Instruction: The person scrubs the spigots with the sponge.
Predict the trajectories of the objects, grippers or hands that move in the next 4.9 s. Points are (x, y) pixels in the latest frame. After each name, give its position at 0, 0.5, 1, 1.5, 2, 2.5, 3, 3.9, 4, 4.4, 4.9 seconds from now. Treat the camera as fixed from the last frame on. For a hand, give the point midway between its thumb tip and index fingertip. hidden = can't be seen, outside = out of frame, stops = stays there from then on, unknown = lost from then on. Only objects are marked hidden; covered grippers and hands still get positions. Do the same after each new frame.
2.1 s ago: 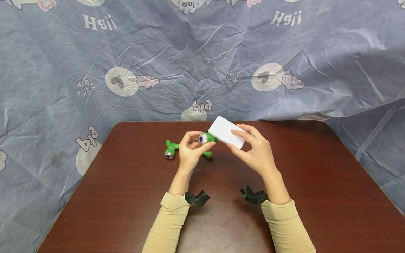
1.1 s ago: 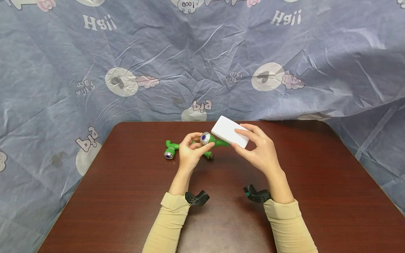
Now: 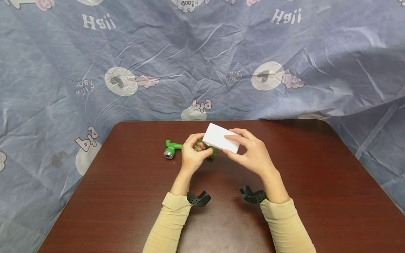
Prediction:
white sponge: (221, 138) (227, 134) (239, 129) stops
green spigot: (211, 148) (211, 142) (215, 145) (221, 146) (181, 134) (154, 138) (150, 144) (151, 147) stops
left hand: (215, 141) (215, 141) (217, 142) (220, 150) (184, 140) (158, 144) (154, 150) (152, 140) (155, 139) (166, 144) (175, 150)
right hand: (232, 143) (236, 141) (248, 135) stops

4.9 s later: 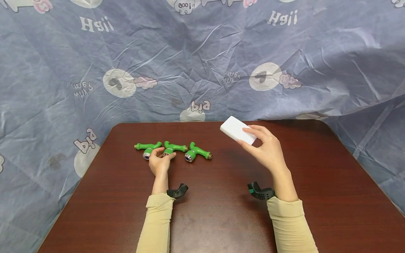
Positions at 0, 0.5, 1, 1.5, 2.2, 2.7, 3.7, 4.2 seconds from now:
white sponge: (239, 131) (238, 131) (234, 132) (223, 134) (231, 127) (236, 127) (230, 129) (242, 128)
green spigot: (171, 148) (171, 143) (190, 133) (209, 140) (215, 140) (216, 140) (208, 134) (203, 131)
left hand: (174, 151) (172, 146) (187, 137) (207, 139) (210, 141) (210, 141) (204, 138) (199, 137)
right hand: (246, 136) (246, 137) (242, 137) (232, 141) (238, 134) (242, 133) (238, 135) (247, 133)

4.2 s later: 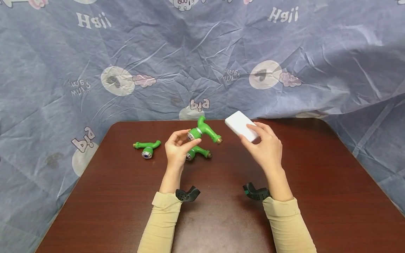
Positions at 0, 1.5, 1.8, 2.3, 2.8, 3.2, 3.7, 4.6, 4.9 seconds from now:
white sponge: (242, 126) (231, 131) (229, 132) (226, 131) (232, 128) (228, 132) (231, 132) (230, 129) (233, 128)
green spigot: (203, 130) (209, 130) (207, 133) (206, 135) (203, 133) (199, 131) (198, 130) (209, 134) (211, 136)
left hand: (199, 136) (205, 137) (206, 139) (209, 141) (205, 139) (203, 137) (201, 136) (212, 140) (213, 142)
right hand: (247, 132) (239, 135) (236, 136) (233, 136) (239, 133) (237, 136) (240, 135) stops

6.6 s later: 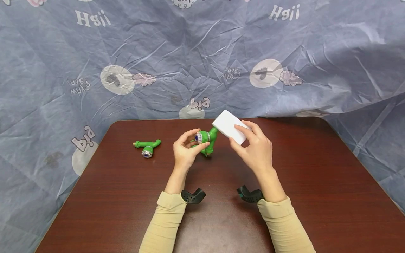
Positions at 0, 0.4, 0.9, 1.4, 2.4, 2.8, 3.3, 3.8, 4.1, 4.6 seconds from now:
white sponge: (230, 127) (229, 128) (230, 130) (230, 130) (230, 130) (231, 129) (221, 135) (222, 132) (222, 134) (227, 131)
right hand: (237, 133) (237, 133) (236, 134) (236, 134) (237, 135) (238, 134) (232, 141) (230, 140) (231, 140) (235, 138)

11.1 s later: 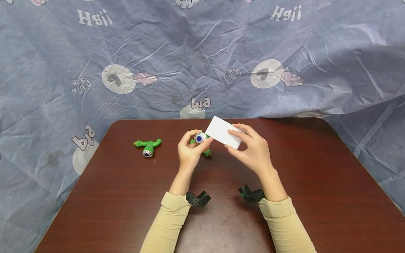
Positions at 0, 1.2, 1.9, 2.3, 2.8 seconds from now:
green spigot: (203, 137) (209, 138) (208, 137) (211, 140) (213, 143)

